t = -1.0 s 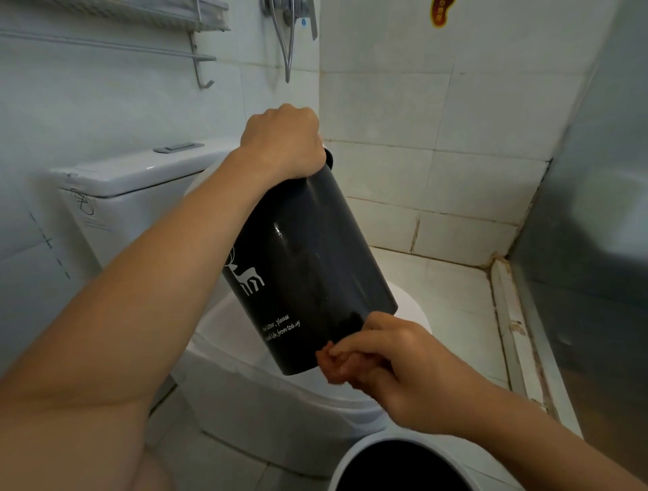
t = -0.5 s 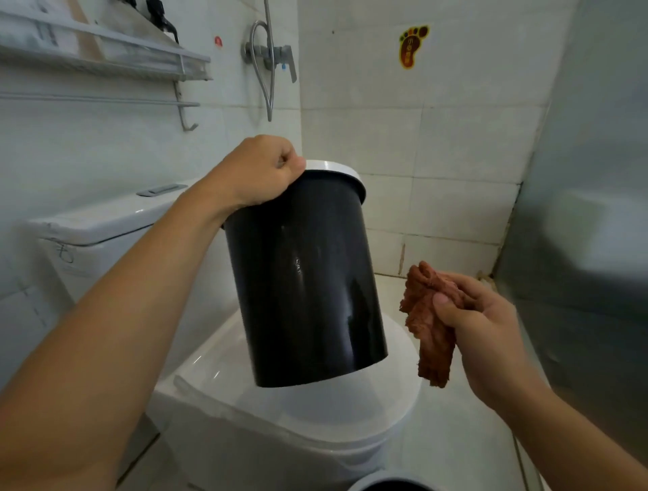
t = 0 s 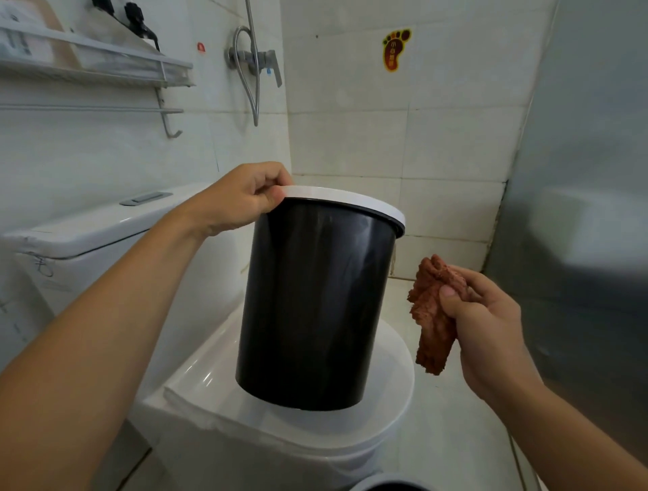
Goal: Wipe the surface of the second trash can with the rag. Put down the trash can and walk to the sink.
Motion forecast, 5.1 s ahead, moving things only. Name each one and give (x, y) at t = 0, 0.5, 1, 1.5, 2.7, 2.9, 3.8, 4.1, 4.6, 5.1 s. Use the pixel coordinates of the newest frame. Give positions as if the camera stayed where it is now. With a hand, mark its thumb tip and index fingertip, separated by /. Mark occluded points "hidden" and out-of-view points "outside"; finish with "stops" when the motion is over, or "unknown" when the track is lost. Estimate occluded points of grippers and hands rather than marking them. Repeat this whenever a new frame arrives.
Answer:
black trash can with white rim: (316, 299) (310, 287) (300, 306) (311, 313) (319, 307) (315, 306) (299, 335) (235, 391) outside outside
reddish-brown rag: (433, 312) (415, 328) (412, 348) (397, 344) (381, 249) (398, 263) (461, 463) outside outside outside
left hand: (278, 193)/(290, 198) (286, 187)/(285, 207) (241, 201)/(268, 206) (283, 202)/(289, 206) (285, 181)/(269, 207) (302, 188)/(289, 212) (223, 312)/(252, 293) outside outside outside
right hand: (443, 291)/(439, 270) (421, 305)/(413, 283) (418, 324)/(405, 301) (400, 323)/(386, 298) (378, 216)/(365, 203) (400, 234)/(391, 219) (483, 405)/(479, 377) outside outside outside

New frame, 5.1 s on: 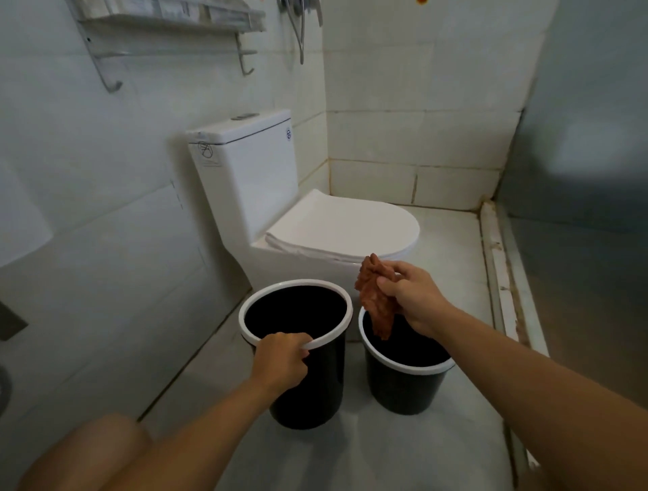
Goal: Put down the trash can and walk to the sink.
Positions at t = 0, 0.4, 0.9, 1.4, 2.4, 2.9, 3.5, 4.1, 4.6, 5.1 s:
black trash can with white rim: (302, 354) (312, 355) (309, 344) (309, 333) stops
reddish-brown rag: (376, 294) (358, 306) (361, 311) (375, 297) (335, 85) outside outside outside outside outside
left hand: (300, 355)/(307, 353) (310, 375)/(319, 369) (331, 377)/(333, 376) (326, 296)/(337, 277) (322, 73)/(329, 59) outside outside outside outside outside
right hand: (379, 286)/(372, 271) (364, 308)/(354, 285) (366, 310)/(355, 291) (380, 296)/(366, 275) (345, 96)/(357, 80) outside outside outside outside (5, 99)/outside

